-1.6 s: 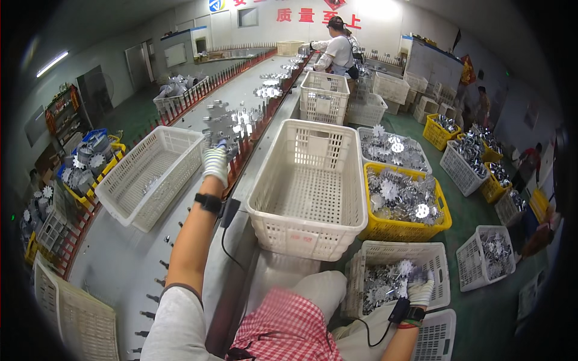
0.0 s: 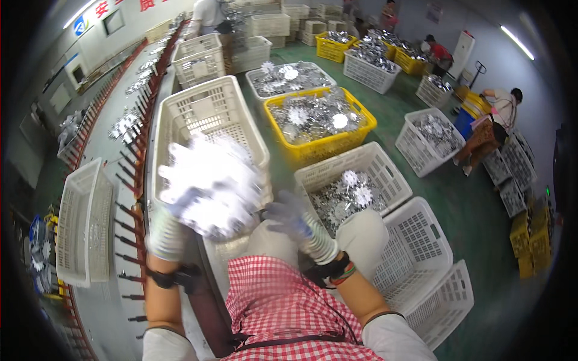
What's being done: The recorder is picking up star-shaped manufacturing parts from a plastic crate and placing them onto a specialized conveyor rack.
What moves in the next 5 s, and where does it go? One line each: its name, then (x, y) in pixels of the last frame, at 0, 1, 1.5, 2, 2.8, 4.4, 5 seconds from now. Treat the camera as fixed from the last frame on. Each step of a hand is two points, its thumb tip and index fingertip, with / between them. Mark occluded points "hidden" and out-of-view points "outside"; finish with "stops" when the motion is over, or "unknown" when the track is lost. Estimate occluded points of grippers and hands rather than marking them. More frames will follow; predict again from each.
bunch of silver star-shaped parts: (210, 185) (357, 178) hidden hidden hidden hidden hidden
bunch of silver star-shaped parts: (125, 125) (125, 125) (125, 125) (125, 125) (90, 163) (90, 176) (94, 136)
left hand: (189, 187)/(198, 177) (198, 178)/(192, 173) (201, 178)/(192, 172) (140, 211)/(134, 207) (99, 179)/(87, 165) (98, 184)/(88, 179) (67, 203)/(64, 182)
right hand: (302, 214)/(287, 195) (379, 161)/(372, 162) (376, 158)/(369, 159) (373, 157)/(366, 157) (360, 153)/(354, 154) (355, 161)/(351, 163) (369, 160)/(364, 162)

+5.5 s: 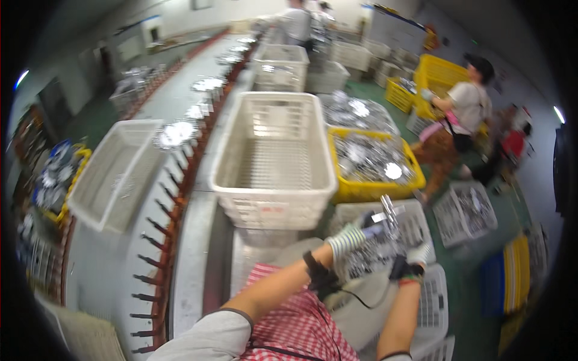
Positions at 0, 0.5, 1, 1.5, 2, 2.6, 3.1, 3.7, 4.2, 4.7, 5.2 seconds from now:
bunch of silver star-shaped parts: (176, 134) (174, 150) (143, 119) (190, 115) (180, 134) (167, 164) (168, 120) hidden hidden hidden hidden
bunch of silver star-shaped parts: hidden hidden hidden (218, 79) (218, 79) (218, 79) (218, 79) (218, 79) (178, 153) (170, 116) (166, 129)
left hand: (370, 224)/(363, 213) (174, 161)/(179, 156) (156, 145)/(154, 131) (195, 126)/(186, 116) (163, 140)/(169, 137) (161, 176)/(158, 166) (149, 170)/(144, 147) (331, 182)/(334, 178) (181, 156)/(184, 154) (177, 123)/(177, 122) (163, 133)/(167, 128)
right hand: (418, 227)/(413, 218) (417, 221)/(409, 214) (417, 220)/(409, 215) (416, 219)/(408, 216) (342, 227)/(341, 224) (215, 289)/(215, 284) (278, 260)/(271, 257) (319, 270)/(316, 270) (295, 269)/(286, 277) (294, 271)/(283, 276) (298, 271)/(288, 266)

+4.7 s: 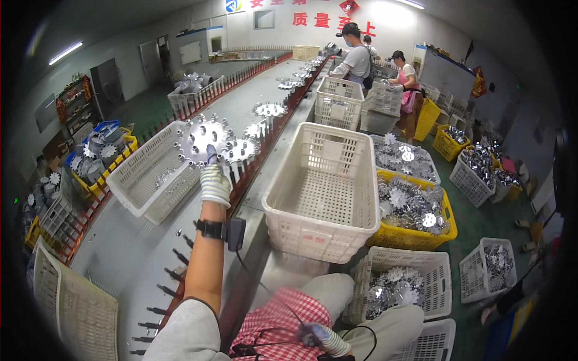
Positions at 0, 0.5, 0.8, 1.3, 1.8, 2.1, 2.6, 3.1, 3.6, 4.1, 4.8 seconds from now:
bunch of silver star-shaped parts: (206, 140) (200, 154) (312, 189) (395, 278) hidden hidden hidden hidden hidden hidden hidden
silver star-shaped part: (269, 109) (269, 109) (269, 109) (269, 109) (269, 109) (240, 165) (393, 250) (421, 279) hidden hidden hidden
silver star-shaped part: hidden hidden hidden hidden (279, 117) (279, 117) (279, 117) (279, 117) (246, 143) (233, 157) (331, 175)
left hand: (213, 151)/(213, 148) (196, 159)/(201, 153) (288, 200)/(288, 180) (392, 275)/(396, 264) (256, 170)/(263, 170) (222, 174)/(221, 165) (353, 258)/(357, 246) (259, 169)/(262, 166) (219, 152)/(223, 148) (218, 160)/(222, 163) (316, 199)/(312, 188)
right hand: (314, 327)/(300, 329) (321, 330)/(310, 322) (386, 292)/(377, 267) (408, 292)/(402, 281) (443, 277)/(435, 273) (431, 276)/(426, 274) (384, 272)/(384, 256) (434, 277)/(428, 275) (427, 284)/(425, 280) (433, 276)/(429, 271) (354, 193)/(352, 181)

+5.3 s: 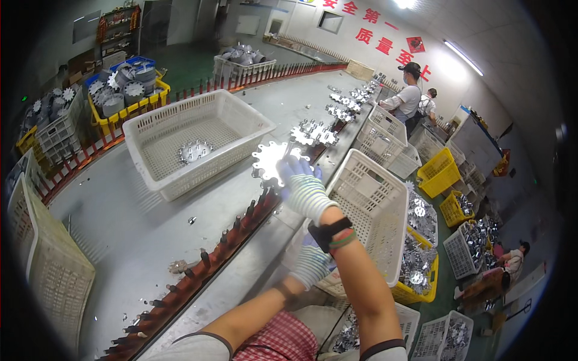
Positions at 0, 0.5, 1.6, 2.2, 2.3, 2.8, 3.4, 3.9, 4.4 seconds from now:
silver star-shaped part: (278, 164) (258, 184) (391, 143) (385, 324) (372, 319) hidden hidden hidden hidden
bunch of silver star-shaped parts: (314, 133) (314, 133) (314, 133) (314, 133) (314, 133) (275, 176) (298, 159) (249, 146) (239, 177)
left hand: (334, 241)/(334, 233) (327, 267)/(331, 258) (318, 244)/(315, 240) (323, 244)/(317, 242) (330, 248)/(323, 246) (271, 178)/(275, 179) (279, 172)/(282, 165) (241, 162)/(239, 156) (231, 185)/(229, 179)
right hand: (292, 181)/(284, 161) (280, 183)/(272, 182) (417, 189)/(405, 170) (407, 327)/(413, 323) (401, 334)/(409, 328) unknown

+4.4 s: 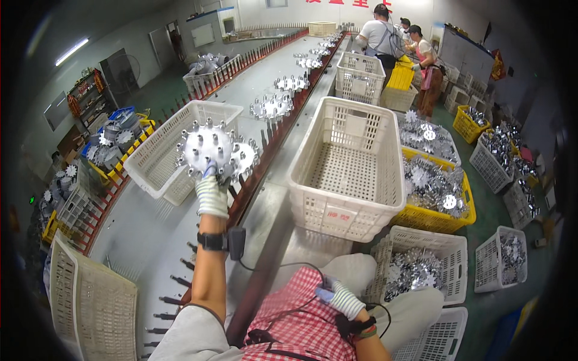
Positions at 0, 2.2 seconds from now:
bunch of silver star-shaped parts: (208, 149) (85, 209)
silver star-shaped part: (271, 106) (204, 112)
left hand: (211, 161)/(210, 158) (114, 258)/(102, 233)
right hand: (319, 288)/(323, 276) (229, 153)/(227, 134)

